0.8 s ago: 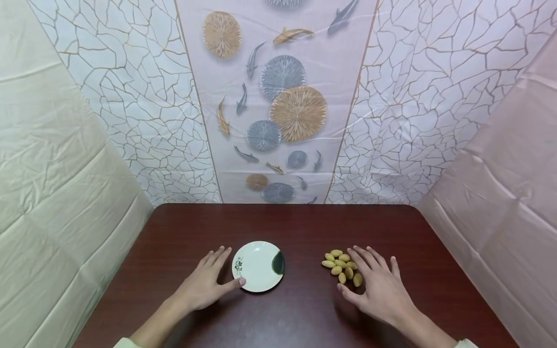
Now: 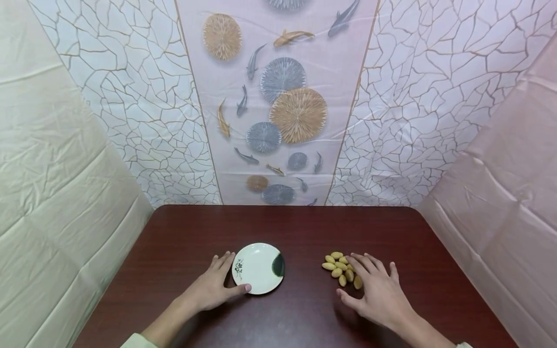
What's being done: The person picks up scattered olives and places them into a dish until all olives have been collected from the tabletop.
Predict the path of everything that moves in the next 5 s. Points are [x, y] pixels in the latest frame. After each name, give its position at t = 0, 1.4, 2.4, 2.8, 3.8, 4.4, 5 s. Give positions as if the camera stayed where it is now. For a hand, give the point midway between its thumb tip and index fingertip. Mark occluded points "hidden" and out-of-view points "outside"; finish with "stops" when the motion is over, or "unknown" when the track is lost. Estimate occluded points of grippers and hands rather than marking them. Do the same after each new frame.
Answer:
yellow-green olive: [342, 280] [342, 280] [341, 280] [341, 280] [337, 279] [322, 274] [304, 272]
right hand: [345, 272] [349, 279] [344, 281] [342, 281] [339, 280] [326, 276] [308, 272]

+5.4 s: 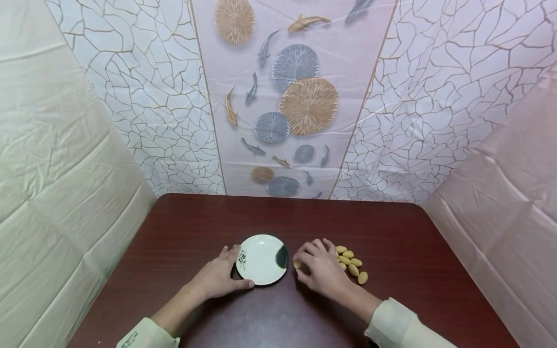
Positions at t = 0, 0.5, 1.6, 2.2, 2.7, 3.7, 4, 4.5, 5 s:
yellow-green olive: [298, 264] [284, 262] [268, 262] stops
right hand: [301, 265] [288, 263] [272, 262] [275, 262] [286, 262] [306, 265] [311, 265] [319, 264] [326, 262]

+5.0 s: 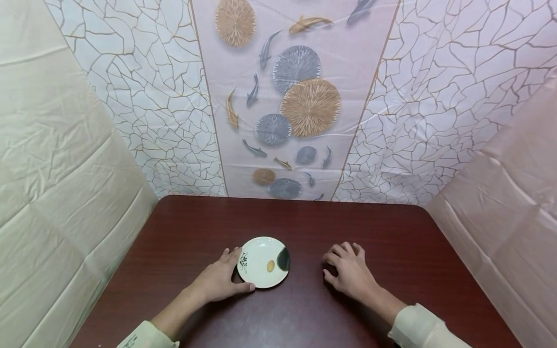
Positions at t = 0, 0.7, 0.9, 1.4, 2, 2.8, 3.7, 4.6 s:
yellow-green olive: hidden [334, 262] [334, 262] [331, 262] [321, 260] [309, 259] [287, 259] [280, 260]
right hand: [328, 265] [336, 263] [337, 263] [336, 262] [324, 260] [311, 260] [289, 261] [282, 260]

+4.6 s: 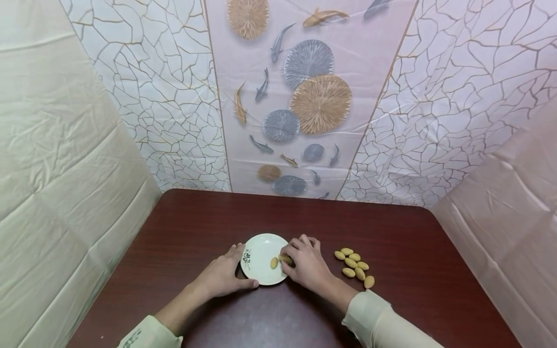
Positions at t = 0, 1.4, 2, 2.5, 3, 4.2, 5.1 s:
right hand: [287, 259] [284, 255] [297, 257] [312, 260] [323, 261] [345, 271] [347, 272]

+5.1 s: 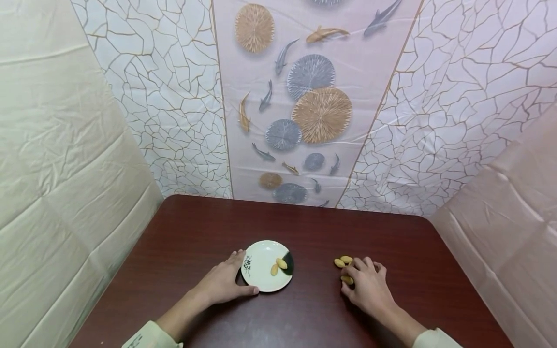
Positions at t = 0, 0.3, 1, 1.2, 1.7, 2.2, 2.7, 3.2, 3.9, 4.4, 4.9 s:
yellow-green olive: [347, 279] [345, 277] [335, 273] [334, 272] [326, 270] [316, 267] [309, 266] [299, 267] [286, 270] stops
right hand: [347, 278] [344, 277] [337, 273] [334, 272] [327, 270] [318, 267] [310, 266] [301, 267] [289, 271] stops

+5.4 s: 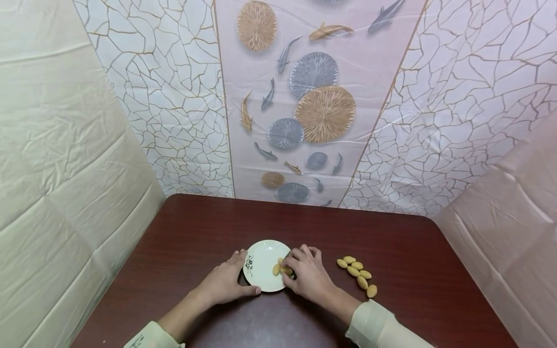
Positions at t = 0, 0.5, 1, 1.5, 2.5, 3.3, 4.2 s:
right hand: [289, 270] [290, 267] [297, 268] [306, 267] [330, 265] [341, 261] [342, 263]

